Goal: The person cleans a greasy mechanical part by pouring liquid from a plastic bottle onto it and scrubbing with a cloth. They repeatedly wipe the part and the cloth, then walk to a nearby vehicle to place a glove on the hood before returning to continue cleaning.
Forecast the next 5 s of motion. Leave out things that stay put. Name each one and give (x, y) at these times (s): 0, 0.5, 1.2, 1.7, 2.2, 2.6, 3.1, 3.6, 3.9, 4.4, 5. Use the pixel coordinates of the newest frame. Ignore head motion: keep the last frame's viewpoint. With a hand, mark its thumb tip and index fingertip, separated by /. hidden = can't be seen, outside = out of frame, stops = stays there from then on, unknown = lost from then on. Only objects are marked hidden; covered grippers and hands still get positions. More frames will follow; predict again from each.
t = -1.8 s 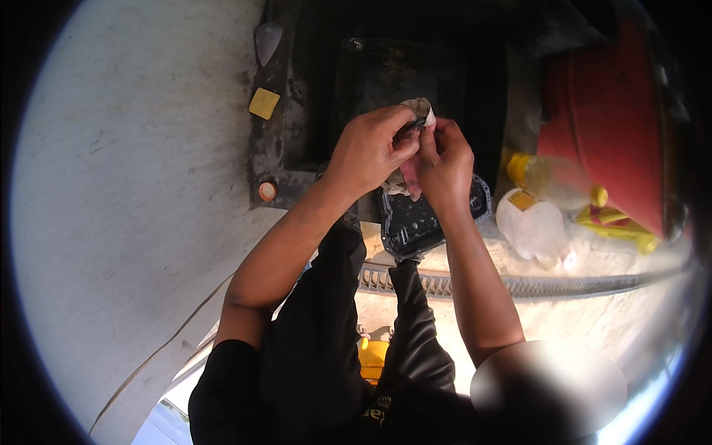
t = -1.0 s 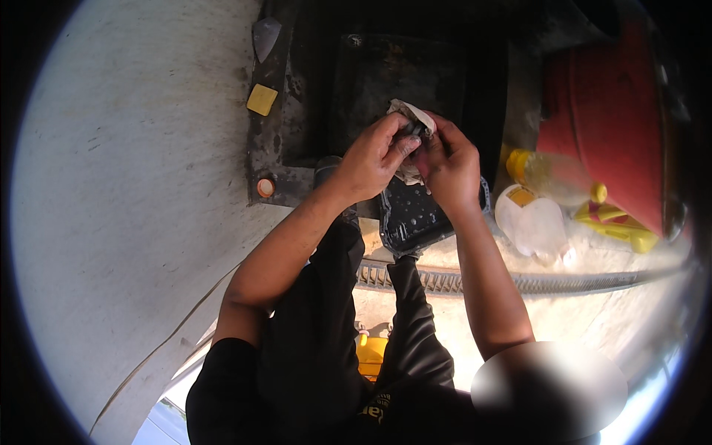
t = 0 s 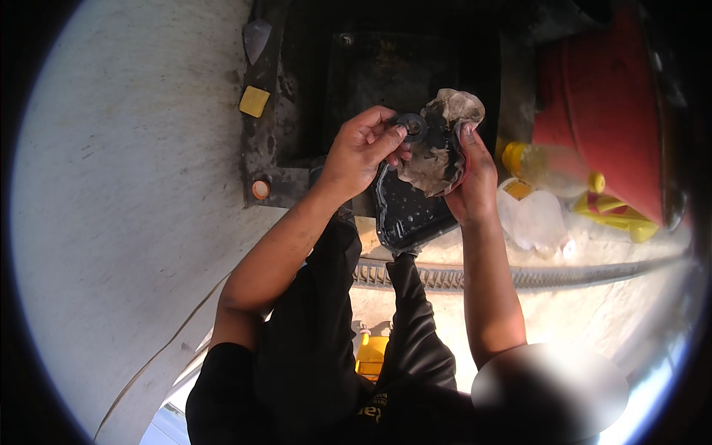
greasy rag: (438, 145) (424, 129) (398, 171) (402, 158) (397, 169) (403, 156) (384, 185) (382, 182) (399, 158) (404, 160) (395, 171)
dark ring magnet: (411, 127) (419, 133) (424, 154) hidden hidden hidden hidden hidden hidden hidden hidden
left hand: (404, 130)/(406, 129) (404, 153)/(416, 135) (395, 139)/(420, 122) (405, 134)/(409, 136) (406, 151)/(399, 154) (400, 128)/(401, 140) (394, 150)/(389, 157) (390, 148)/(382, 156) (395, 131)/(391, 141) (400, 130)/(399, 137) (401, 144)/(395, 151)
right hand: (458, 125)/(443, 118) (437, 133)/(438, 133) (419, 148)/(436, 135) (428, 152)/(424, 133) (415, 156)/(415, 157) (422, 129)/(418, 134) (413, 148)/(403, 149) (408, 147)/(405, 144) (414, 127)/(410, 128) (420, 125)/(413, 129) (409, 129)/(409, 131)

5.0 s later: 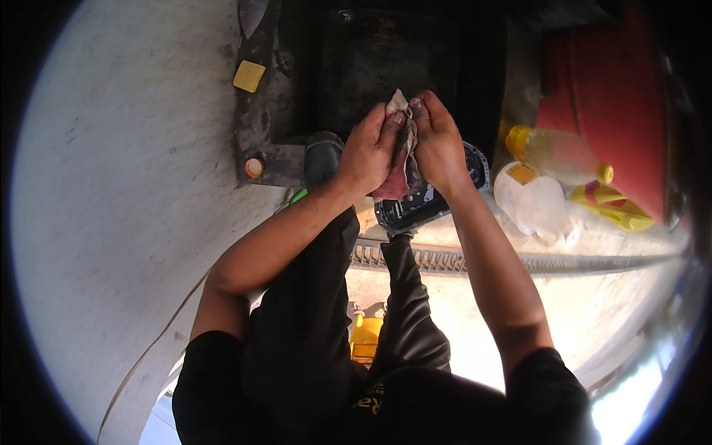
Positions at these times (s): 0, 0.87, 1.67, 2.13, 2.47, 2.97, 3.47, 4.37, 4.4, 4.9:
greasy rag: (399, 148) (364, 159) (359, 129) (382, 112) (379, 113) (376, 109) (382, 124) (376, 117) (374, 118) (356, 98)
dark ring magnet: hidden (431, 116) (422, 126) (393, 130) hidden hidden hidden hidden hidden hidden
left hand: (407, 120)/(399, 127) (338, 106)/(385, 116) (306, 93)/(362, 86) (351, 97)/(391, 97) (358, 103)/(382, 117) (368, 115)/(375, 106) (374, 133)/(382, 124) (381, 129)/(370, 112) (376, 128)/(366, 111) (354, 88)/(348, 84)
right hand: (415, 105)/(414, 107) (438, 116)/(429, 120) (428, 123)/(424, 128) (405, 155)/(402, 131) (373, 167)/(374, 155) (386, 156)/(394, 133) (377, 170)/(395, 143) (406, 134)/(385, 124) (404, 136)/(383, 124) (382, 110)/(382, 131)

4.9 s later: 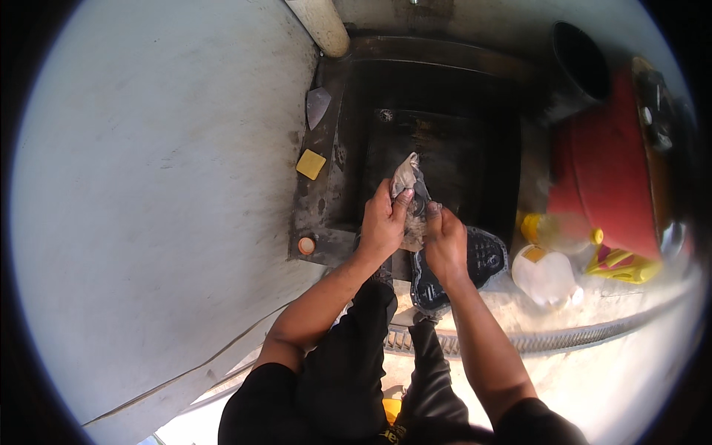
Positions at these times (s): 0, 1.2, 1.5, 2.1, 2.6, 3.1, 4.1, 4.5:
greasy rag: (411, 198) (417, 213) (412, 213) (426, 208) (427, 188) (426, 239) (437, 227) (410, 235)
dark ring magnet: hidden (429, 219) (445, 227) (429, 233) (437, 217) (440, 227) (446, 244) (631, 251)
left hand: (410, 190)/(404, 187) (416, 206)/(422, 206) (408, 199)/(414, 198) (423, 213)/(422, 212) (410, 205)/(419, 199) (423, 238)/(417, 235) (432, 237)/(432, 225) (405, 236)/(405, 219)
right hand: (429, 208)/(427, 224) (425, 253)/(432, 221) (446, 237)/(451, 224) (432, 231)/(427, 238) (432, 224)/(424, 227) (432, 246)/(428, 249) (448, 244)/(445, 241) (626, 257)/(624, 254)

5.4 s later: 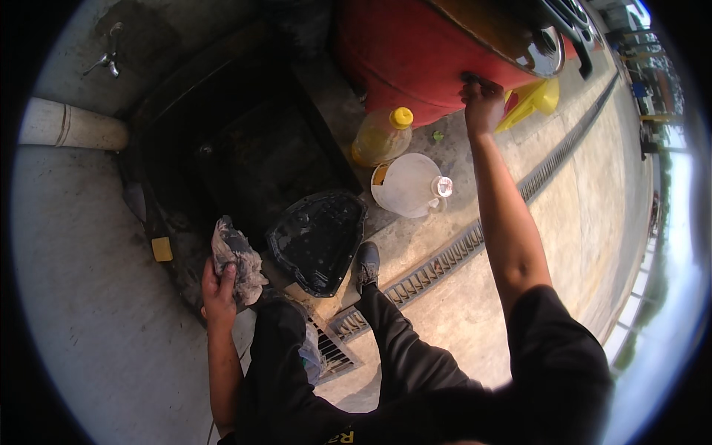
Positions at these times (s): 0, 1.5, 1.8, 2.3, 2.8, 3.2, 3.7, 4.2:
greasy rag: (236, 261) (266, 246) (282, 238) (283, 233) (284, 226) stops
left hand: (229, 264)/(229, 252) (263, 243)/(266, 235) (285, 244)/(277, 238) (285, 239)/(275, 231) (285, 237)/(278, 223) stops
right hand: (473, 80)/(474, 80) (360, 214)/(360, 198) (364, 214)/(367, 198) (362, 226)/(367, 205) (359, 238)/(367, 220) (362, 244)/(370, 225) (360, 244)/(369, 230) (363, 244)/(368, 239)

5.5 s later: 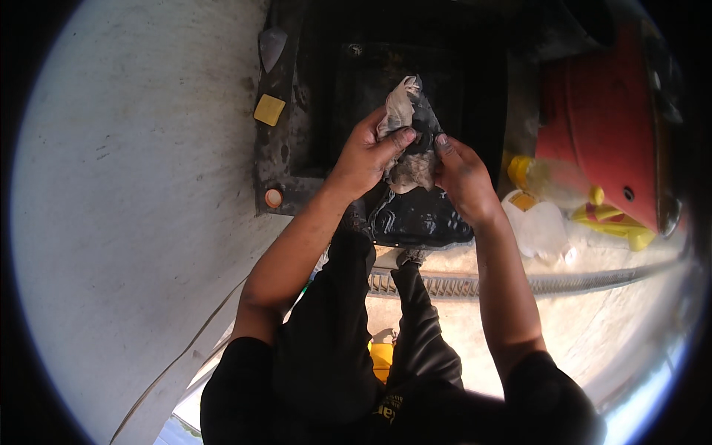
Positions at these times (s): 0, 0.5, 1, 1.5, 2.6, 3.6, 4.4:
greasy rag: (409, 133) (412, 134) (384, 136) (402, 131) (399, 160) (121, 72) (194, 144)
dark ring magnet: hidden (453, 127) (417, 134) hidden hidden hidden hidden
left hand: (411, 133)/(415, 115) (408, 141)/(408, 111) (336, 116)/(384, 107) (394, 134)/(391, 131) (395, 152)/(393, 152) (197, 204)/(124, 122) (225, 179)/(198, 133)
right hand: (435, 138)/(418, 145) (448, 126)/(448, 129) (424, 140)/(430, 127) (408, 138)/(405, 142) (409, 152)/(400, 160) (426, 16)/outside (351, 110)/(336, 80)

